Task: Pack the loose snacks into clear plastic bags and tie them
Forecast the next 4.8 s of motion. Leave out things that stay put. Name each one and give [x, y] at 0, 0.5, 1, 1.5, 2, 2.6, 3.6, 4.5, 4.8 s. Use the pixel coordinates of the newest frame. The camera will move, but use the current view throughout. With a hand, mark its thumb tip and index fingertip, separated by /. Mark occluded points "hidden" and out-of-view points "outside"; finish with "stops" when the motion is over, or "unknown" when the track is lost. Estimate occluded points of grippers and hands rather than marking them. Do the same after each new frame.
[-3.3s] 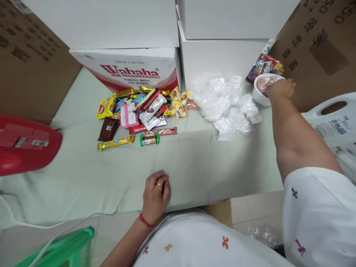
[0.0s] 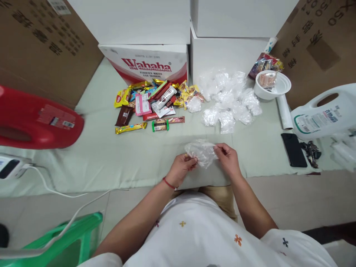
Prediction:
clear plastic bag: [201, 152] [212, 151] [215, 153] [214, 150] [202, 151] [204, 155] [208, 155] [196, 155] [199, 151]
left hand: [200, 157]/[196, 158] [198, 161]/[195, 153] [201, 163]/[197, 157] [213, 161]/[212, 164] [175, 145]/[173, 152] [205, 161]/[208, 153] [198, 154]/[199, 156] [167, 145]/[164, 149] [187, 150]/[184, 137]
right hand: [213, 147]/[212, 150] [225, 147]/[226, 151] [230, 151]/[231, 155] [231, 149]/[230, 152] [224, 155]/[225, 157] [221, 160]/[221, 163] [212, 157]/[210, 149] [201, 172]/[196, 166] [199, 174]/[190, 168]

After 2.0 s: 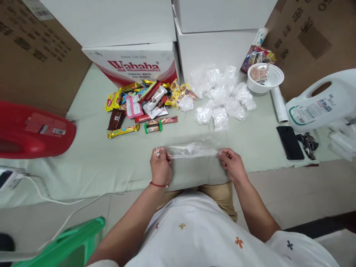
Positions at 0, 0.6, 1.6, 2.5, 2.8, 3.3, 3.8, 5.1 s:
clear plastic bag: [193, 150] [194, 154] [198, 153] [187, 154] [190, 150] [183, 157] [181, 158] [166, 162]
left hand: [167, 145]/[165, 153] [198, 160]/[201, 152] [191, 153]/[192, 155] [159, 146]/[157, 150] [179, 149]/[175, 136] [161, 141]/[160, 148] [169, 148]/[172, 139] [159, 156]/[162, 144]
right hand: [217, 152]/[220, 154] [213, 158]/[215, 161] [204, 155]/[203, 147] [195, 171]/[189, 165] [194, 173]/[185, 167] [212, 178]/[202, 176] [216, 174]/[205, 174] [157, 104]/[151, 96]

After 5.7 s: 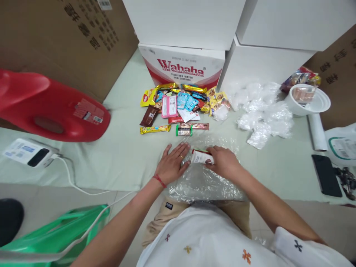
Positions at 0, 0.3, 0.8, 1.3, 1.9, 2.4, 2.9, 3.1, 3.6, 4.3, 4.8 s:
clear plastic bag: [205, 174] [205, 174] [205, 174] [205, 174] [205, 174] [205, 174] [211, 174] [209, 169] [210, 175] [211, 172] [205, 160]
bunch of white and red snack bars: [202, 156] [200, 160] [198, 159] [206, 160] [210, 161] [210, 161] [210, 161] [210, 161] [210, 163] [212, 165] [208, 160]
thin reddish-brown snack stick: [200, 127] [200, 127] [200, 127] [200, 127] [208, 128] [212, 153] [212, 153] [212, 153] [211, 158] [213, 159] [208, 154]
left hand: [188, 162]/[191, 146] [188, 162]/[192, 148] [189, 162]/[194, 152] [189, 162]/[196, 152] [190, 163]/[196, 153] [181, 165]/[182, 146] [194, 148]/[198, 142] [201, 138]/[207, 129] [193, 169]/[197, 170] [196, 170]/[206, 165] [172, 152]/[174, 142]
right hand: [207, 164]/[207, 153] [203, 170]/[205, 151] [203, 170]/[200, 151] [205, 164]/[203, 149] [218, 132]/[217, 131] [232, 178]/[227, 166] [235, 148]/[230, 141] [227, 141]/[223, 138] [230, 172]/[225, 171] [232, 184]/[226, 183] [223, 149]/[222, 154]

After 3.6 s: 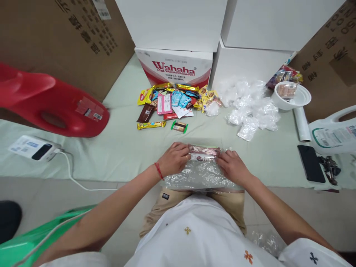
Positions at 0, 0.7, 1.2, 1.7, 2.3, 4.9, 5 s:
clear plastic bag: [201, 165] [201, 162] [197, 152] [203, 152] [204, 151] [295, 87] [299, 89]
bunch of white and red snack bars: [202, 155] [204, 156] [201, 154] [201, 154] [204, 154] [296, 89] [301, 90]
thin reddish-brown snack stick: [203, 150] [205, 150] [201, 147] [203, 147] [205, 148] [292, 88] [293, 89]
left hand: [185, 159]/[189, 160] [189, 161]/[198, 157] [165, 144]/[168, 135] [180, 145]/[179, 148] [194, 148]/[197, 148] [187, 162]/[192, 159] [187, 162]/[192, 160]
right hand: [221, 162]/[215, 162] [220, 170]/[214, 169] [214, 142]/[213, 146] [228, 141]/[226, 141] [215, 147]/[210, 140] [289, 83]/[303, 84] [299, 81]/[314, 83]

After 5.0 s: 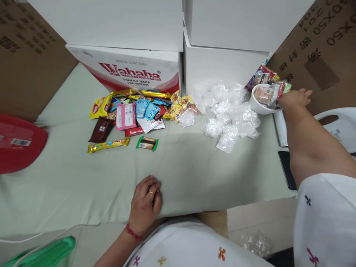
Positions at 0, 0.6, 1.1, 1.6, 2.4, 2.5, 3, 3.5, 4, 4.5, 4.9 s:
clear plastic bag: [228, 139] [220, 160] [189, 173] [196, 186] [195, 188] [196, 179] [199, 169] [213, 168] [203, 171] [195, 179] [191, 182]
left hand: [157, 190]/[162, 187] [169, 193]/[173, 188] [174, 178]/[172, 179] [174, 185]/[170, 187] [171, 189]/[170, 188] [163, 179]/[165, 177] [170, 180]/[166, 180] [197, 179]/[196, 182] [192, 178]/[193, 180] [184, 176]/[180, 179] [178, 175]/[174, 177]
right hand: [278, 84]/[292, 87] [221, 162]/[219, 162] [214, 175]/[212, 172] [207, 186]/[208, 187] [199, 177]/[201, 181] [205, 170]/[207, 174] [225, 172]/[227, 171] [229, 172]/[228, 172] [210, 176]/[211, 179] [205, 185]/[204, 182] [210, 183]/[209, 182]

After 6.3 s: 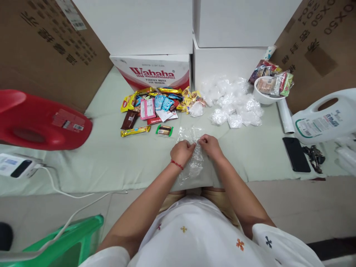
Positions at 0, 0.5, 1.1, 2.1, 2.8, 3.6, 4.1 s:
clear plastic bag: [192, 152] [196, 157] [198, 159] [197, 154] [201, 144] [206, 157] [209, 163]
left hand: [195, 143]/[191, 150] [194, 145]/[189, 149] [203, 139]/[200, 143] [187, 133]/[183, 141] [189, 143]/[185, 145] [178, 160]/[173, 162] [183, 145]/[188, 136]
right hand: [198, 140]/[200, 143] [205, 140]/[207, 143] [207, 153]/[207, 156] [211, 148]/[206, 148] [226, 133]/[214, 137] [231, 181]/[233, 185] [219, 159]/[221, 154]

